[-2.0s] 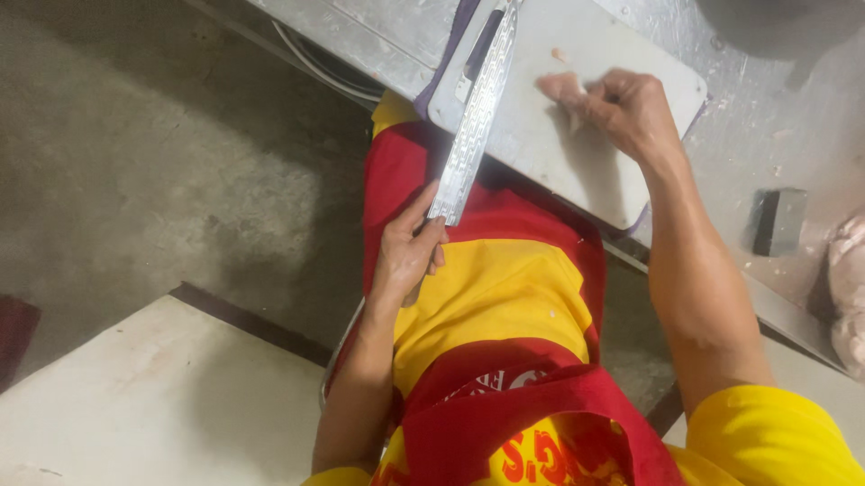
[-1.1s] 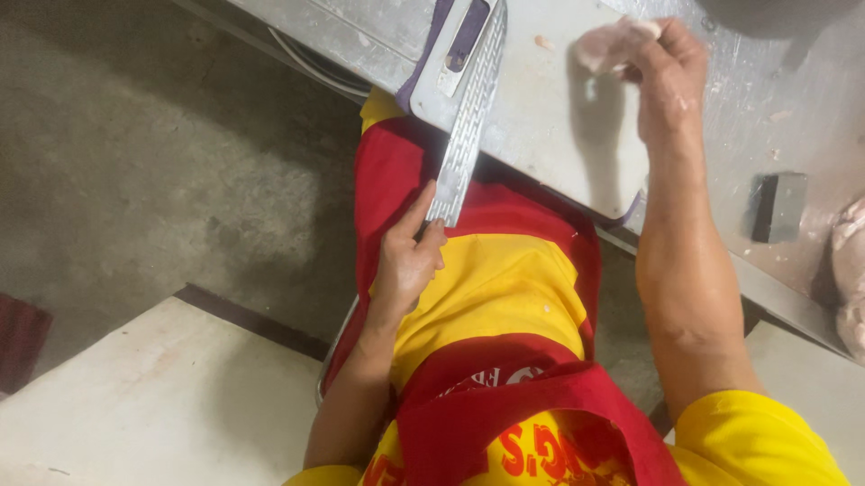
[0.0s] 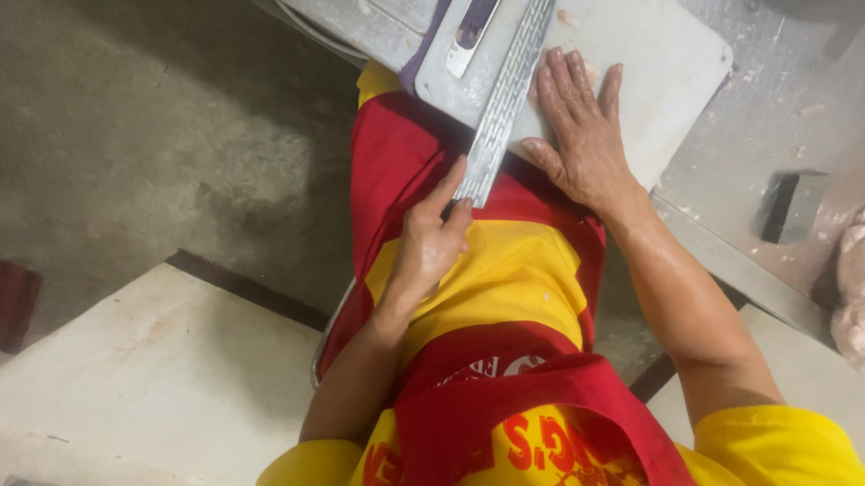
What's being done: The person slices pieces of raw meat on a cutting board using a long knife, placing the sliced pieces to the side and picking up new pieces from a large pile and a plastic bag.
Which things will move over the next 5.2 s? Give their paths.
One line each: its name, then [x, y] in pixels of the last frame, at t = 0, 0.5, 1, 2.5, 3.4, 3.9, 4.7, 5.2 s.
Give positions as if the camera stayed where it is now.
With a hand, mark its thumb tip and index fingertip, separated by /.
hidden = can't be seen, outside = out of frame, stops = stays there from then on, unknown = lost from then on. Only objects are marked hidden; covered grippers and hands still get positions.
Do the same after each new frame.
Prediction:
long patterned steel knife: [499, 121] [503, 138] [523, 125] [545, 110] [481, 204] [475, 136] [472, 134] [464, 151]
flat pink piece of raw meat: [557, 81] [561, 83] [560, 81] [559, 61] [602, 102] [581, 99] hidden hidden
left hand: [468, 204]/[462, 159] [471, 222]/[466, 176] [488, 198]/[485, 155] [519, 175]/[520, 129] [423, 289]/[426, 248] [453, 218]/[444, 176] [442, 222]/[437, 180] [438, 232]/[431, 190]
right hand: [520, 142]/[546, 66] [516, 147]/[549, 66] [518, 145]/[548, 65] [551, 62]/[614, 12] [655, 117]/[717, 94] [579, 14]/outside [780, 7]/outside [609, 107]/[608, 104]

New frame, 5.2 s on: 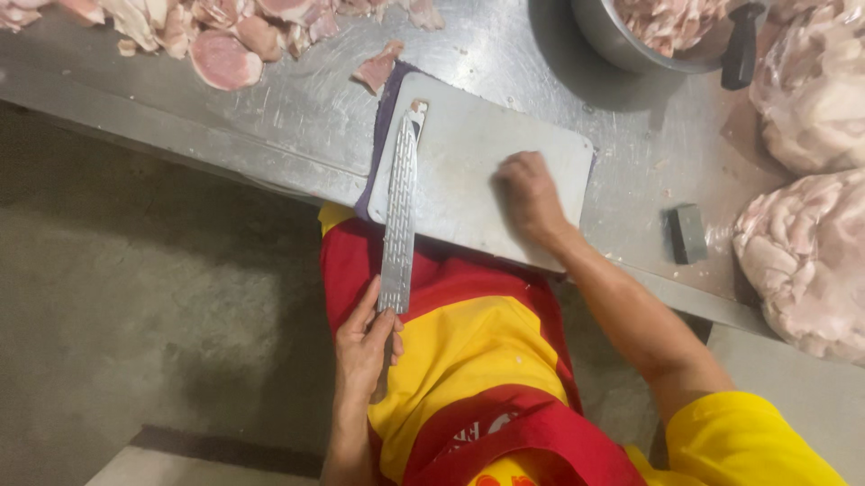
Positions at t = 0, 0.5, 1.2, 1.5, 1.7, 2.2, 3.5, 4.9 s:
long patterned steel knife: [399, 243] [407, 230] [401, 236] [401, 212] [406, 205] [418, 191] [431, 219] [385, 252]
narrow fatty piece of raw meat: hidden hidden [454, 124] [451, 149] [450, 156] hidden hidden [479, 128]
left hand: [392, 315]/[380, 281] [397, 306]/[387, 271] [393, 311]/[383, 277] [394, 296]/[380, 261] [405, 286]/[391, 249] [414, 262]/[402, 227] [420, 286]/[410, 251] [374, 342]/[365, 299]
right hand: [502, 185]/[500, 183] [560, 9]/[559, 8] [454, 132]/[441, 119] [495, 173]/[468, 148] [452, 147]/[441, 114] [421, 169]/[435, 110] [417, 149]/[453, 106] [495, 100]/[491, 99]

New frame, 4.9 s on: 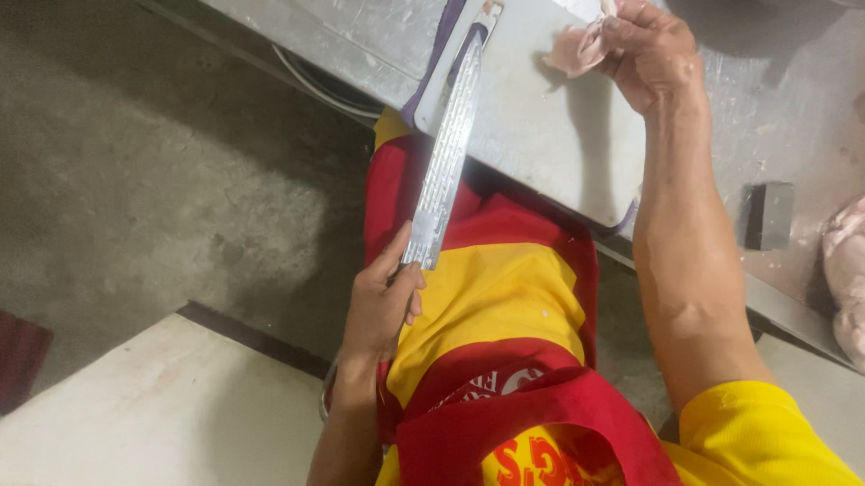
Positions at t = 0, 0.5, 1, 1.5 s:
long patterned steel knife: [443, 175] [472, 155] [487, 163] [509, 109]
narrow fatty piece of raw meat: [580, 47] [534, 101] hidden hidden
left hand: [415, 268]/[412, 222] [442, 244]/[434, 200] [456, 243]/[452, 204] [491, 169]/[484, 131]
right hand: [609, 15]/[604, 11] [545, 158]/[542, 147] [507, 126]/[538, 65] [507, 123]/[538, 68]

